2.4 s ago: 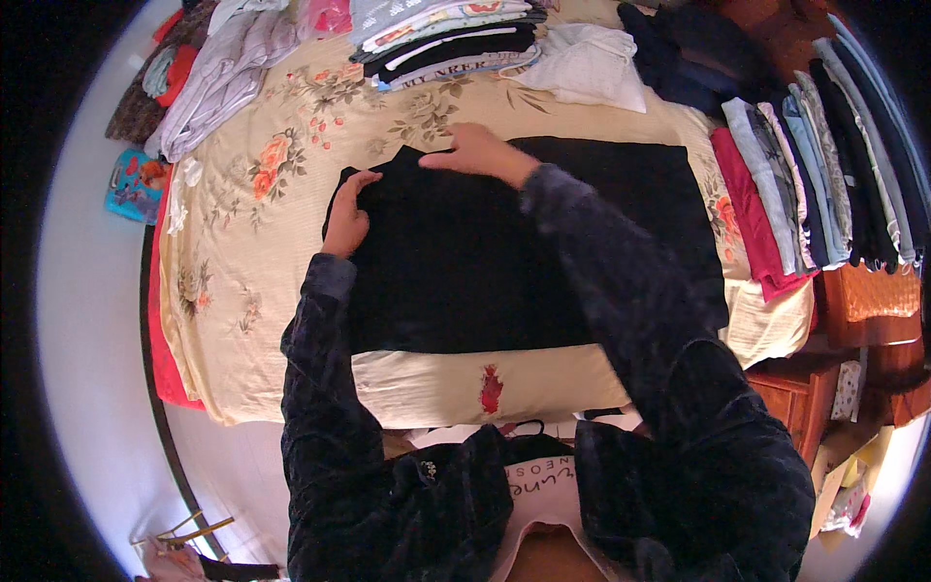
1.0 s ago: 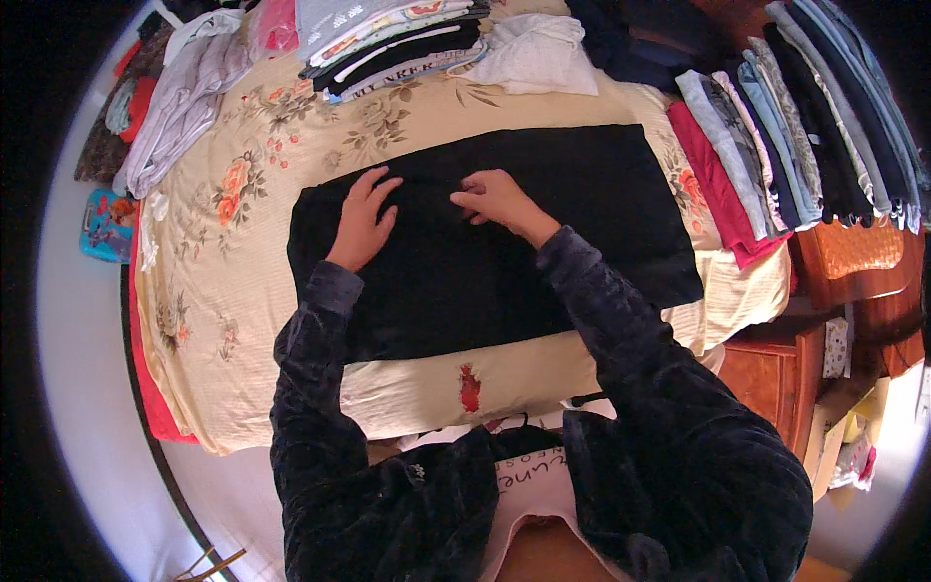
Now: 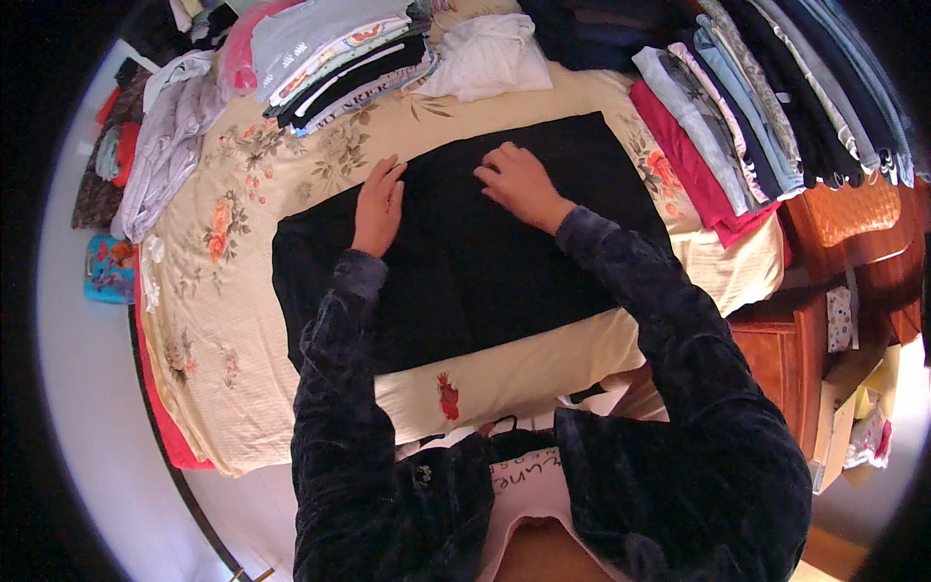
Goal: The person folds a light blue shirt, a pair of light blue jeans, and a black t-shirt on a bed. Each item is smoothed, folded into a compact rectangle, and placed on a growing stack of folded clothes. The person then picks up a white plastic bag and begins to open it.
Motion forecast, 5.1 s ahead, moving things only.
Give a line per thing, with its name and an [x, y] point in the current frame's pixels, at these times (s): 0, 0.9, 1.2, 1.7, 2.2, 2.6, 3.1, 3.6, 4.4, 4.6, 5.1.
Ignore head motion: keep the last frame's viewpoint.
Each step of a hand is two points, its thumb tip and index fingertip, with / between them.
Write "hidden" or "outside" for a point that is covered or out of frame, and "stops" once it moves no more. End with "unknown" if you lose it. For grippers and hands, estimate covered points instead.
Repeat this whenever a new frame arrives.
black t-shirt with white sun print: [473, 247] [477, 243] [486, 240] [487, 241] [483, 247] [489, 238] [485, 244] [478, 247] [461, 233] stops
left hand: [397, 183]/[399, 166] [370, 189]/[368, 174] [377, 178]/[373, 170] [418, 179]/[412, 163] [448, 202]/[453, 188] [450, 171]/[452, 155] [429, 164]/[420, 160] [410, 157]/[394, 164] [518, 264]/[523, 234] [519, 273]/[516, 259] [538, 281]/[529, 247]
right hand: [488, 187]/[481, 174] [533, 179]/[534, 168] [596, 152]/[590, 140] [612, 111]/[617, 111] [582, 116]/[603, 123] [599, 145]/[621, 143] [575, 119]/[582, 109] [578, 117]/[591, 112] [665, 210]/[665, 199] [643, 243]/[645, 230] [631, 240]/[631, 211]

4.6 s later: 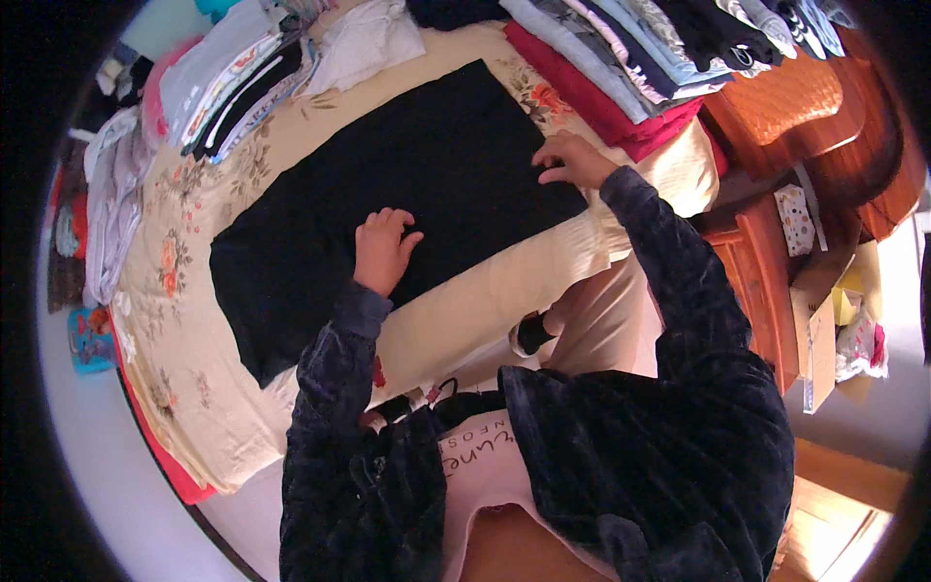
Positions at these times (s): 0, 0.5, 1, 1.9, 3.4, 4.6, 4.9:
black t-shirt with white sun print: [396, 215] [396, 215] [396, 215] [402, 209] [366, 236] [299, 279] [290, 284]
left hand: [417, 235]/[410, 222] [432, 237]/[414, 207] [354, 308]/[320, 277] [461, 91]/[463, 65] [372, 108]/[405, 93] [203, 256]/[204, 246] [203, 268]/[201, 251]
right hand: [542, 176]/[541, 163] [527, 177]/[517, 147] [519, 202]/[517, 159] [554, 205]/[577, 188] [471, 251]/[491, 219] [269, 391]/[262, 387] [276, 410]/[264, 388]

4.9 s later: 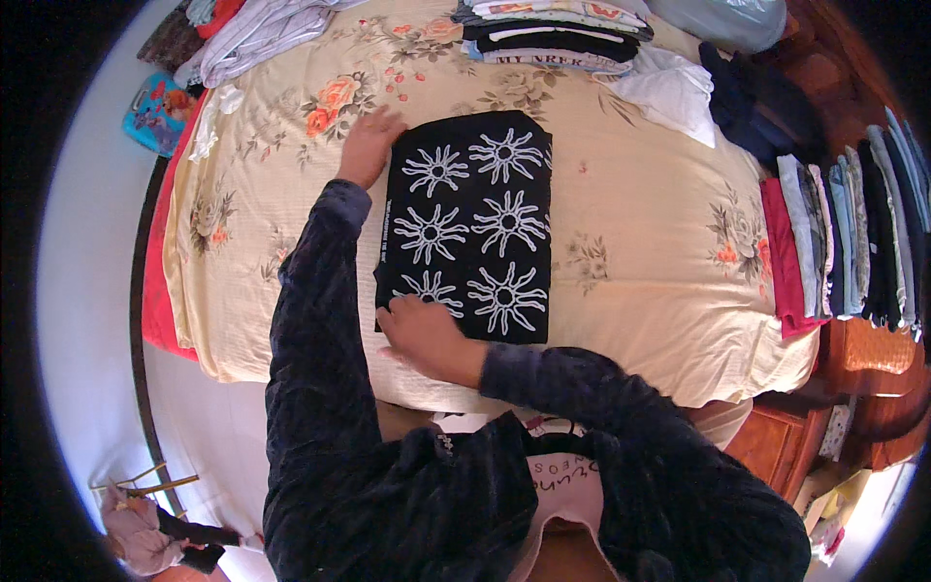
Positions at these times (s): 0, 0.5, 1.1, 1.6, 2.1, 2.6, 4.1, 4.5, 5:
left hand: [396, 135]/[411, 119] [448, 268]/[448, 224] [534, 338]/[540, 299] [392, 305]/[379, 298] [420, 293]/[398, 266] [450, 296]/[434, 263] [541, 315]/[537, 280] stops
right hand: [391, 346]/[393, 313] [506, 154]/[506, 130] [495, 149]/[490, 124] [405, 154]/[406, 135] [404, 180]/[389, 157] [421, 147]/[418, 128] [673, 339]/[682, 322] stops

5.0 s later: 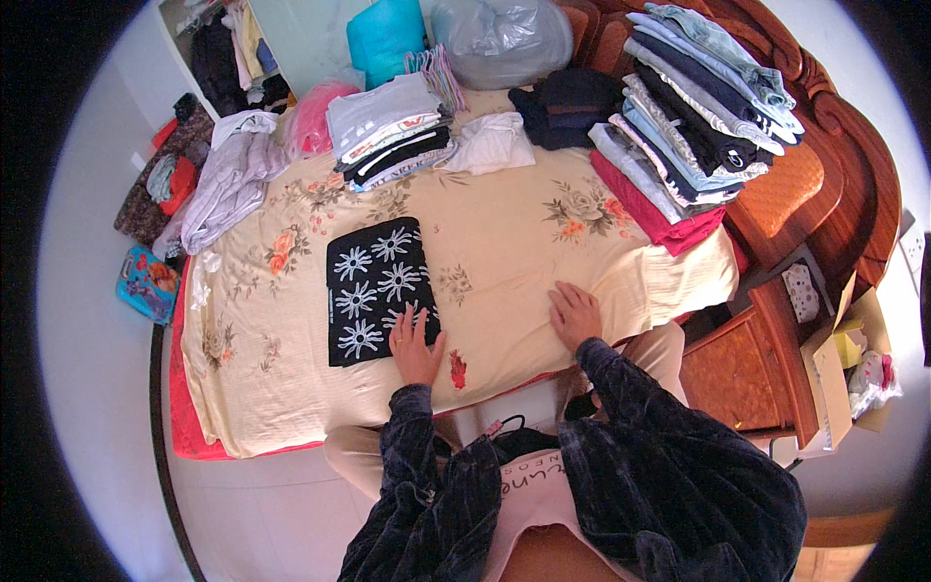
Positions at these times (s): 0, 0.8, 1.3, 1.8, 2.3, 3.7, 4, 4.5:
black t-shirt with white sun print: [378, 290] [378, 290] [378, 290] [378, 290] [378, 290] [384, 288] [397, 312] [380, 300]
left hand: [442, 334]/[424, 310] [439, 332]/[421, 308] [433, 334]/[417, 310] [436, 331]/[422, 306] [440, 342]/[418, 314] [348, 340]/[353, 341] [393, 362]/[393, 355] [384, 348]/[358, 341]
right hand: [557, 309]/[555, 292] [636, 324]/[636, 316] [669, 306]/[672, 300] [732, 236]/[740, 236] [733, 278]/[735, 278] [431, 300]/[429, 294] [469, 339]/[453, 294] [416, 318]/[395, 303]

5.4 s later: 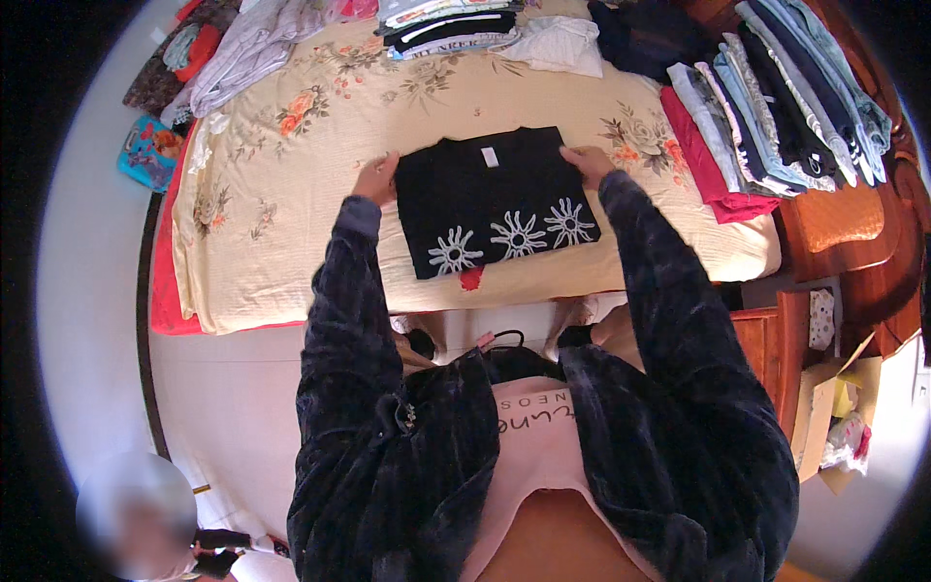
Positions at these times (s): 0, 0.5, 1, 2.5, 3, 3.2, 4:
left hand: [389, 166]/[385, 169] [404, 188]/[394, 197] [386, 179]/[383, 183] unknown
right hand: [549, 144]/[547, 156] [552, 163]/[557, 163] [536, 143]/[544, 147] [474, 165]/[472, 157] [468, 162]/[468, 143] [493, 164]/[496, 135] [564, 214]/[565, 223]

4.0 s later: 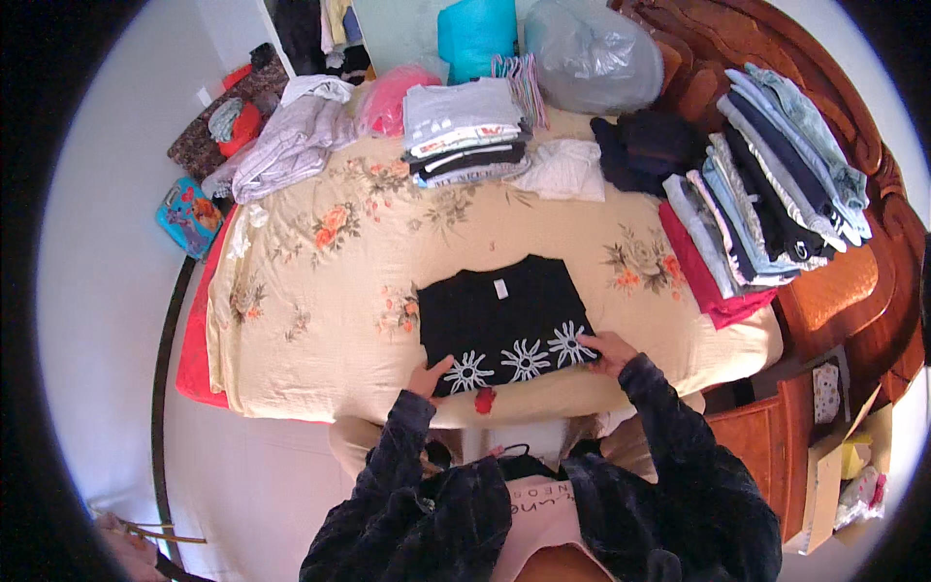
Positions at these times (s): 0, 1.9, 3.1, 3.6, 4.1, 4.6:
black t-shirt with white sun print: [505, 324] [436, 107] stops
left hand: [443, 375]/[433, 356] [419, 387]/[411, 361] [397, 468]/[398, 462] [245, 383]/[217, 382] [211, 396]/[208, 395] [216, 353]/[210, 344]
right hand: [574, 337]/[574, 345] [623, 353]/[627, 326] [608, 376]/[609, 346] [579, 325]/[589, 309] [238, 279]/[231, 257] [251, 264]/[252, 262]

